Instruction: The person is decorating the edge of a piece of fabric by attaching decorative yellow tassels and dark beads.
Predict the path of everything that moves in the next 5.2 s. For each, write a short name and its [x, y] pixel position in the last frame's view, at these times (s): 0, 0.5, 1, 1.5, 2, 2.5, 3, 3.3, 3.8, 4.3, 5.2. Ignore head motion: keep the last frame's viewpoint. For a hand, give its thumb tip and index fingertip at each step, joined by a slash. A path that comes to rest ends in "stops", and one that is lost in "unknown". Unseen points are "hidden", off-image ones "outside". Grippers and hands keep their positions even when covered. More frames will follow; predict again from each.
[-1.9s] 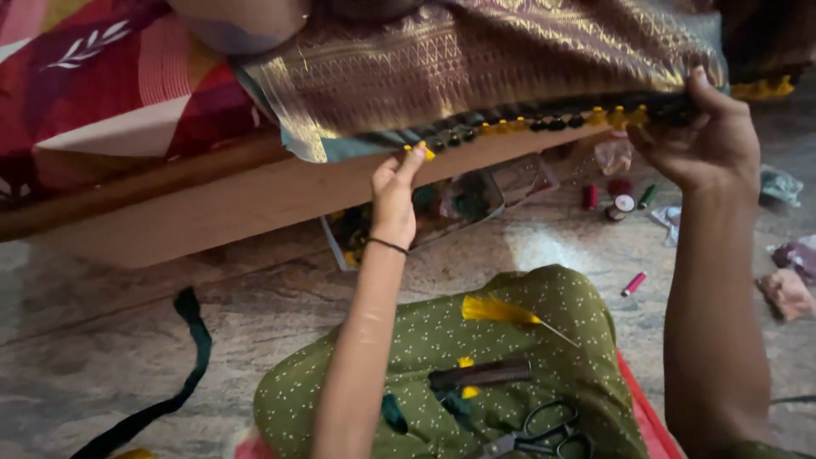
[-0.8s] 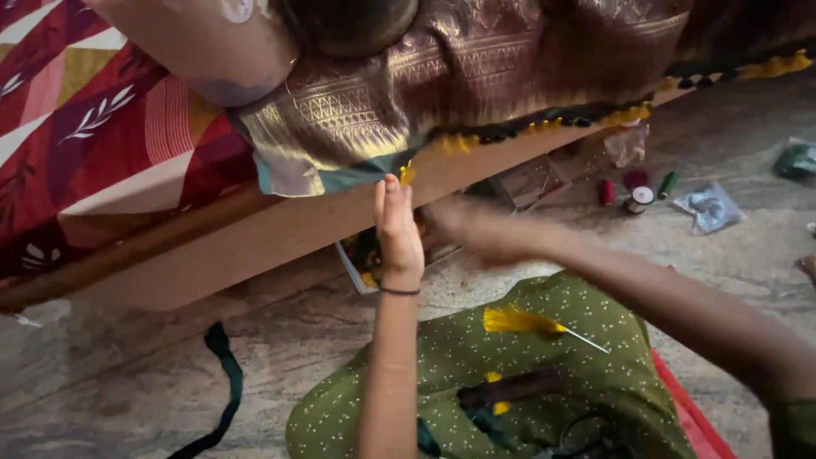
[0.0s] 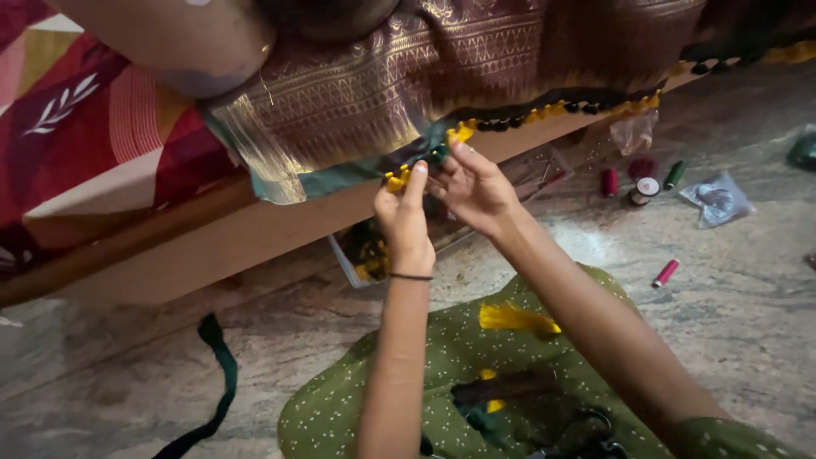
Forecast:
maroon and gold saree with tasselled edge: [465, 77] [468, 82] [452, 76] [469, 81] [489, 72] [503, 61] [506, 59] [507, 60] outside stops
black-handled scissors: [580, 439] [580, 439] [580, 439] [580, 439] [580, 439] [580, 439] [580, 439] [580, 439] [580, 439] [580, 439] outside
left hand: [421, 169]/[419, 165] [421, 180]/[422, 172] [398, 188]/[418, 166] [424, 169]/[441, 156] [434, 169]/[450, 149] [394, 174]/[461, 132] [399, 177]/[464, 145] [401, 178]/[466, 147] [406, 239]/[439, 203] [499, 405]/[497, 388] outside
right hand: [455, 145]/[442, 149] [457, 183]/[464, 180] [628, 88]/[609, 84] [689, 56]/[659, 42] [629, 97]/[611, 102] [505, 172]/[503, 161] [504, 160]/[501, 161] [524, 183]/[518, 184] [602, 242]/[607, 238] [542, 408]/[545, 398] [592, 352]/[587, 340]

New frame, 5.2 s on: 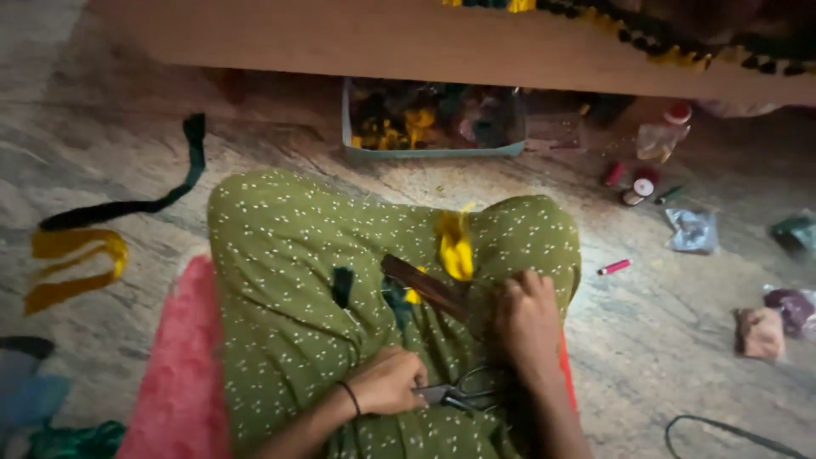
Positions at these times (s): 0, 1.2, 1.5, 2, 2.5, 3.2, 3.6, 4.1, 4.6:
maroon and gold saree with tasselled edge: [676, 23] [676, 23] [676, 23] outside outside outside stops
yellow silk thread bundle: [454, 245] [454, 245] [433, 118] [399, 71] [393, 27] [377, 10] [383, 7] [374, 8] [386, 17]
left hand: [424, 404]/[418, 388] [446, 246]/[447, 249] outside outside outside outside outside outside outside
right hand: [505, 297]/[506, 284] [503, 261]/[508, 260] [461, 103]/[464, 92] [423, 44]/[424, 37] [411, 6]/[411, 1] outside outside outside [404, 1]/[404, 1]

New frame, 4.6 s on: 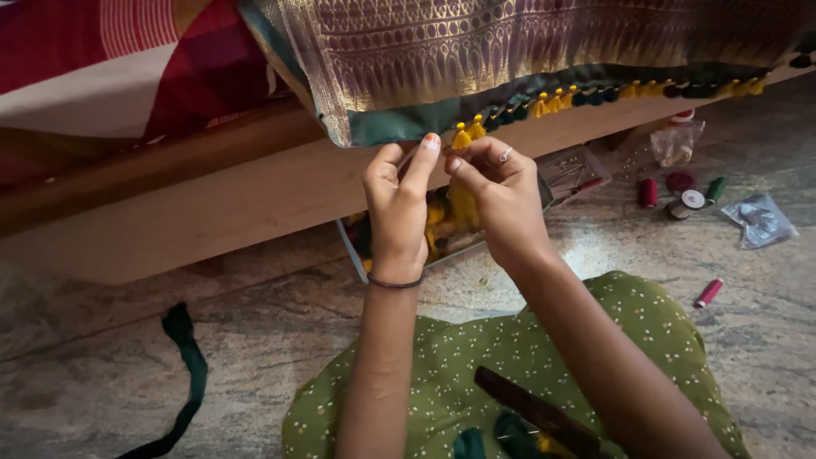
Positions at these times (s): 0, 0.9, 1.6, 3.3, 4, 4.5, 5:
maroon and gold saree with tasselled edge: [510, 51] [514, 50] [525, 37] [454, 56] [522, 43] [508, 52] [477, 70]
yellow silk thread bundle: [463, 204] [455, 202] [477, 187] [493, 78] [451, 171] [452, 166] [452, 193]
needle with yellow thread loop: [445, 150] [445, 153] [459, 115] outside hidden hidden [554, 450]
left hand: [430, 139]/[436, 147] [431, 139]/[436, 147] [458, 143]/[465, 113] [453, 153]/[451, 126] [436, 161]/[405, 163] [427, 150]/[439, 162] [437, 151]/[449, 159]
right hand: [453, 162]/[452, 162] [476, 138]/[481, 129] [474, 100]/[468, 92] [520, 27]/[524, 12] [471, 167]/[464, 199] [452, 173]/[443, 178] [512, 279]/[514, 279]

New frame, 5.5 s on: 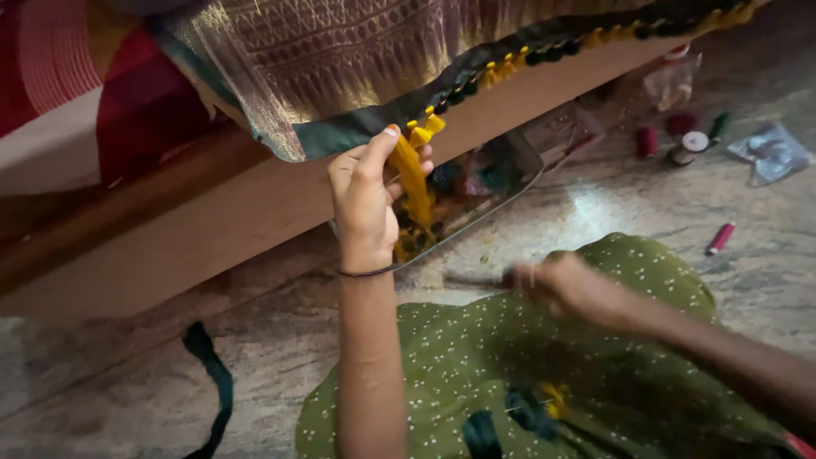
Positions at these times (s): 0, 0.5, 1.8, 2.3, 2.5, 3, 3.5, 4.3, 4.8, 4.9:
maroon and gold saree with tasselled edge: [414, 51] [435, 43] [451, 54] [450, 53] [437, 46] [457, 16] [460, 26] stops
yellow silk thread bundle: [412, 179] [412, 189] [426, 188] [423, 191] [415, 193] [425, 200] [424, 200] [433, 172] [427, 194] [431, 195]
dark brown comb: [497, 279] [461, 182] [528, 148] [501, 196] [552, 336] [580, 392] stops
left hand: [387, 129]/[411, 135] [391, 137]/[408, 142] [406, 137]/[417, 142] [401, 137]/[423, 146] [400, 137]/[421, 142] [412, 160]/[416, 155] [405, 154]/[419, 154] [384, 159]/[392, 149] [413, 140]/[430, 141] [415, 142]/[427, 137]
right hand: [533, 290]/[513, 288] [501, 150]/[464, 146] [501, 136]/[480, 135] [501, 192]/[486, 187] [545, 309]/[533, 311] [412, 141]/[406, 159] [419, 166]/[407, 179] [433, 146]/[423, 153] [429, 156]/[419, 158] [430, 157]/[416, 157]

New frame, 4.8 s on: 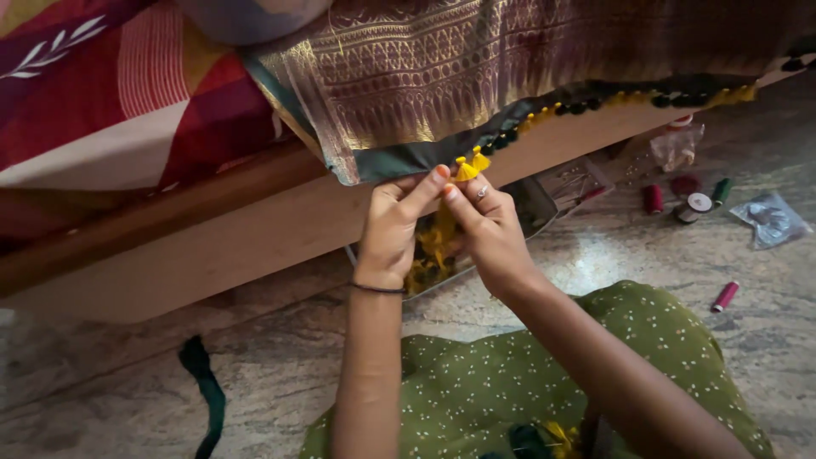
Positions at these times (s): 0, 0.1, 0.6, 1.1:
maroon and gold saree with tasselled edge: [491, 70] [491, 69] [490, 66] [492, 53]
yellow silk thread bundle: [445, 223] [449, 225] [442, 178] [448, 183]
right hand: [449, 188]/[439, 189] [451, 189]/[437, 188] [470, 188]/[457, 176] [453, 176]/[440, 182]

